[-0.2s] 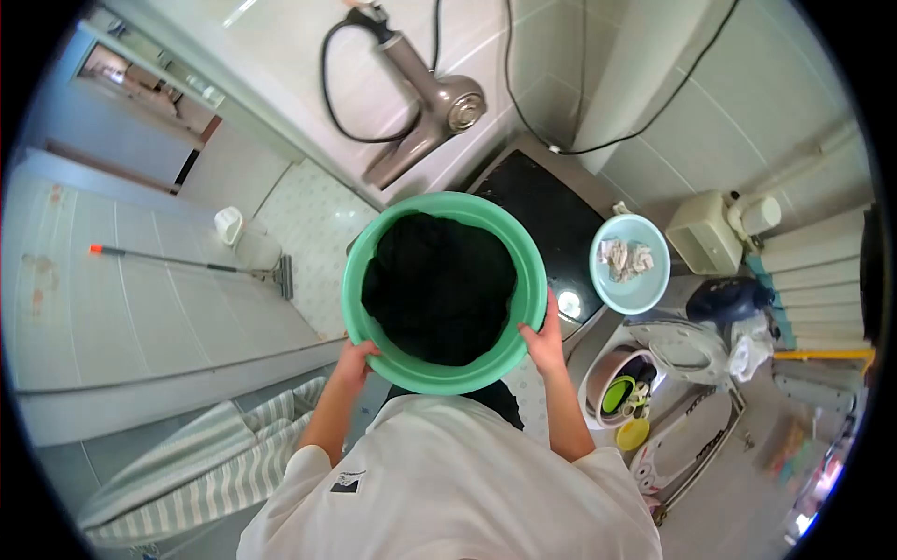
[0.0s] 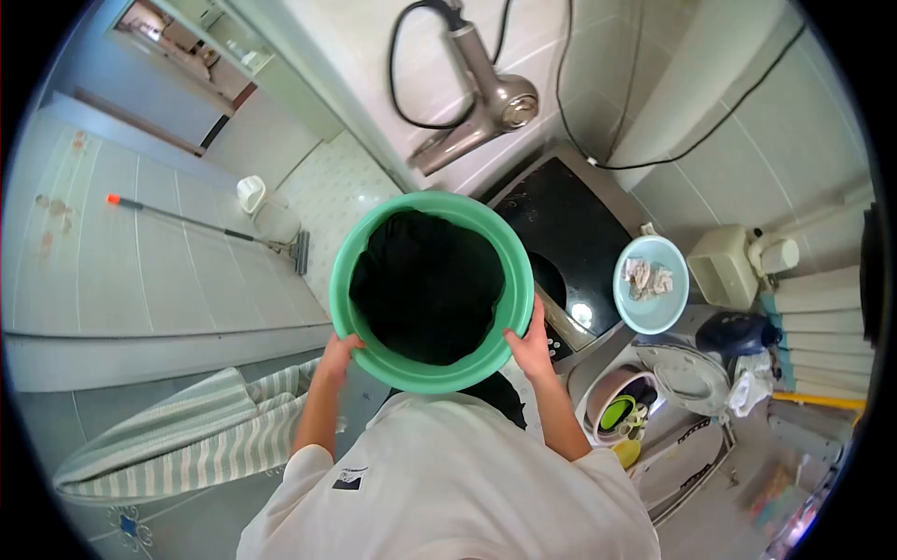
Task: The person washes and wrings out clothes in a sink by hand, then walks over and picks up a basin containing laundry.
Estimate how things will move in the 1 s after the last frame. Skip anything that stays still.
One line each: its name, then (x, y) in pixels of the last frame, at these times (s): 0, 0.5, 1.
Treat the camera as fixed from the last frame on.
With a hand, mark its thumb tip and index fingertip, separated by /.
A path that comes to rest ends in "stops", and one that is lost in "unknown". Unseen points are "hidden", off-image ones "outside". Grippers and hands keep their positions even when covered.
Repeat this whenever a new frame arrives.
green plastic basin with dark laundry: (432, 291) (337, 297) (275, 233)
left hand: (359, 344)/(361, 328) (280, 340)/(279, 318) (223, 262)/(226, 234)
right hand: (508, 331)/(529, 292) (407, 316)/(427, 282) (342, 269)/(359, 244)

